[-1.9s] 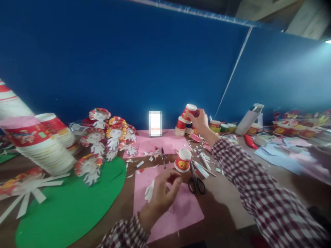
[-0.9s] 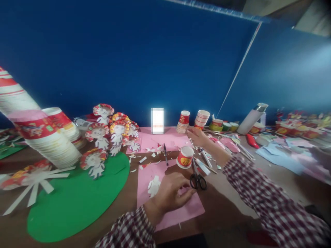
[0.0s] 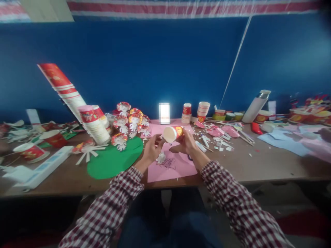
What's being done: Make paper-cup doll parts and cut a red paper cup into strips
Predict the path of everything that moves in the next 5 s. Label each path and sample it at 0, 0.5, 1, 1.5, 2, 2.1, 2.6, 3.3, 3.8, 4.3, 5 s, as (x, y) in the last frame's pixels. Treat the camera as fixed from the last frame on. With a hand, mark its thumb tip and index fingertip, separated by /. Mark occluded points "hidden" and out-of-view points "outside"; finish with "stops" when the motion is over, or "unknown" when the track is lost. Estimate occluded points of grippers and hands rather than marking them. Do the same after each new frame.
red paper cup with gold emblem: (174, 134) (167, 140) (167, 141) (166, 145) stops
left hand: (163, 140)/(161, 135) (158, 143)/(161, 144) (159, 142)/(159, 145) (157, 142)/(157, 143) (156, 142)/(157, 145) (159, 142)/(156, 145) (152, 142)/(155, 145) (153, 142)/(155, 147) (159, 143)/(159, 147) stops
right hand: (183, 128)/(178, 131) (173, 138)/(172, 136) (171, 142)/(172, 138) (165, 151)/(167, 140) (164, 152)/(166, 141) (164, 153)/(165, 141) (164, 153)/(165, 140) (164, 154)/(164, 139) (163, 154)/(166, 138) (165, 153)/(165, 139) (166, 152)/(165, 138)

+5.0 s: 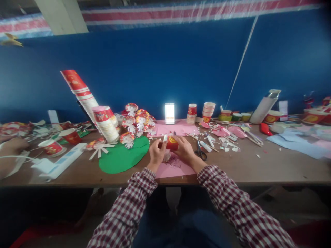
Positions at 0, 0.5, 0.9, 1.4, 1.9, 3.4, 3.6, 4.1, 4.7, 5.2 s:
left hand: (165, 141)/(164, 145) (164, 141)/(165, 145) (167, 142)/(165, 142) (161, 141)/(163, 141) (163, 141)/(163, 143) (165, 142)/(162, 145) (163, 141)/(160, 145) (161, 140)/(160, 144) (154, 139)/(156, 139) (159, 140)/(160, 144)
right hand: (171, 150)/(171, 136) (170, 152)/(171, 137) (172, 149)/(173, 135) (171, 148)/(174, 135) (172, 147)/(173, 136) (173, 143)/(176, 137) (171, 146)/(173, 141) stops

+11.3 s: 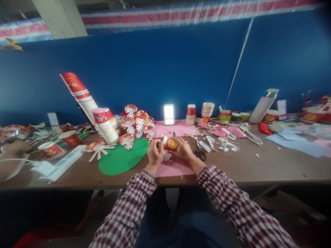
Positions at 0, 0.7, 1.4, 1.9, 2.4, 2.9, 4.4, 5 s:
right hand: (168, 151)/(170, 138) (167, 153)/(168, 138) (167, 152)/(166, 138) (168, 151)/(165, 139) (172, 144)/(175, 134) (172, 144)/(174, 138) (171, 148)/(172, 137) (171, 147)/(173, 137)

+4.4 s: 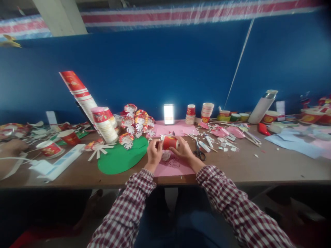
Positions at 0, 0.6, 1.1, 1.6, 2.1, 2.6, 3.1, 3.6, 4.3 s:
left hand: (162, 141)/(162, 144) (155, 140)/(158, 142) (165, 143)/(163, 145) (160, 141)/(161, 144) (163, 142)/(161, 146) (157, 140)/(159, 141) (155, 140)/(158, 140) (161, 141)/(162, 143) (160, 141)/(161, 143)
right hand: (170, 148)/(172, 137) (171, 147)/(172, 137) (168, 152)/(172, 139) (167, 152)/(169, 137) (167, 153)/(168, 138) (166, 153)/(167, 138) (167, 152)/(169, 137) (168, 149)/(171, 136) (170, 147)/(172, 139)

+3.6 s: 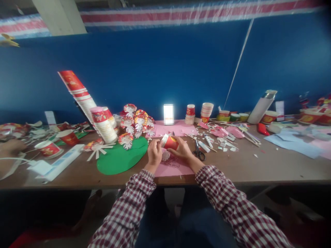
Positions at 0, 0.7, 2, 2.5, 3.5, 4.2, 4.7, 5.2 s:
left hand: (160, 142)/(161, 143) (159, 142)/(161, 143) (164, 143)/(163, 145) (155, 140)/(158, 143) (163, 143)/(164, 144) (165, 143)/(163, 143) (169, 146)/(168, 146) (166, 144)/(167, 146)

